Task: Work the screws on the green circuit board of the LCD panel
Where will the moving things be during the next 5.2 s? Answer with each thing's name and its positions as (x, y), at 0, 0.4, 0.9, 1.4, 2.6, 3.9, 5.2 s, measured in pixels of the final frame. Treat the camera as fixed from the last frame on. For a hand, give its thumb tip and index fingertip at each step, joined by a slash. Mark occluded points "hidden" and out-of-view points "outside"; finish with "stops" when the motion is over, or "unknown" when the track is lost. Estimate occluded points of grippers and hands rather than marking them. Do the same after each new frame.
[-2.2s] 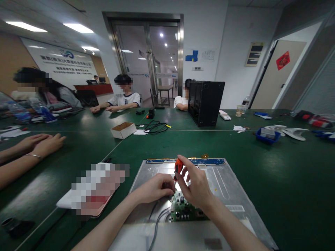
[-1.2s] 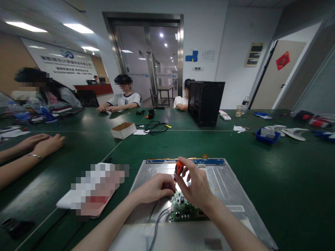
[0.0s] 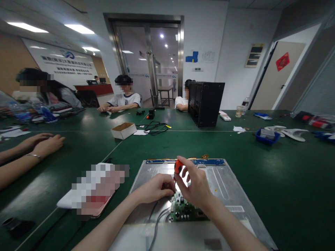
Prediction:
orange and black screwdriver: (177, 171) (178, 171) (177, 172) (177, 172) (179, 172) (181, 170) (184, 168)
left hand: (174, 196)/(172, 194) (173, 195)/(173, 193) (173, 196)/(173, 193) (172, 196)/(173, 193) (173, 196)/(173, 193) (171, 193)/(173, 192) (170, 185)/(167, 188)
right hand: (178, 176)/(177, 158) (177, 175)/(176, 158) (176, 175)/(176, 159) (176, 175)/(176, 159) (177, 174)/(179, 158) (180, 172)/(183, 156) (181, 170)/(185, 155)

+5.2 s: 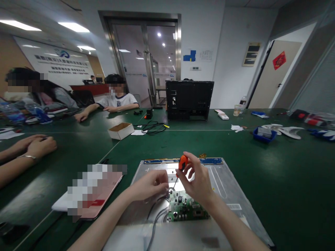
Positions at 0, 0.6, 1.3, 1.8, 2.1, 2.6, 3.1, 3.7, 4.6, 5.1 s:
orange and black screwdriver: (181, 168) (183, 172) (181, 174) (182, 174) (185, 172) (177, 185) (175, 188) (173, 189) (173, 191) (172, 192)
left hand: (168, 185)/(165, 188) (170, 225)/(169, 218) (178, 231)/(171, 226) (178, 232)/(169, 221) (170, 226)/(169, 221) (169, 224)/(171, 221) (169, 221)/(171, 217) (169, 225)/(171, 218) (168, 221)/(168, 217) (170, 220)/(170, 218)
right hand: (179, 170)/(183, 154) (181, 173)/(185, 157) (179, 176)/(183, 159) (179, 176)/(183, 159) (183, 174)/(190, 156) (177, 192)/(179, 171) (175, 194)/(176, 174) (174, 196)/(173, 176) (172, 198)/(170, 178) (172, 199)/(171, 180)

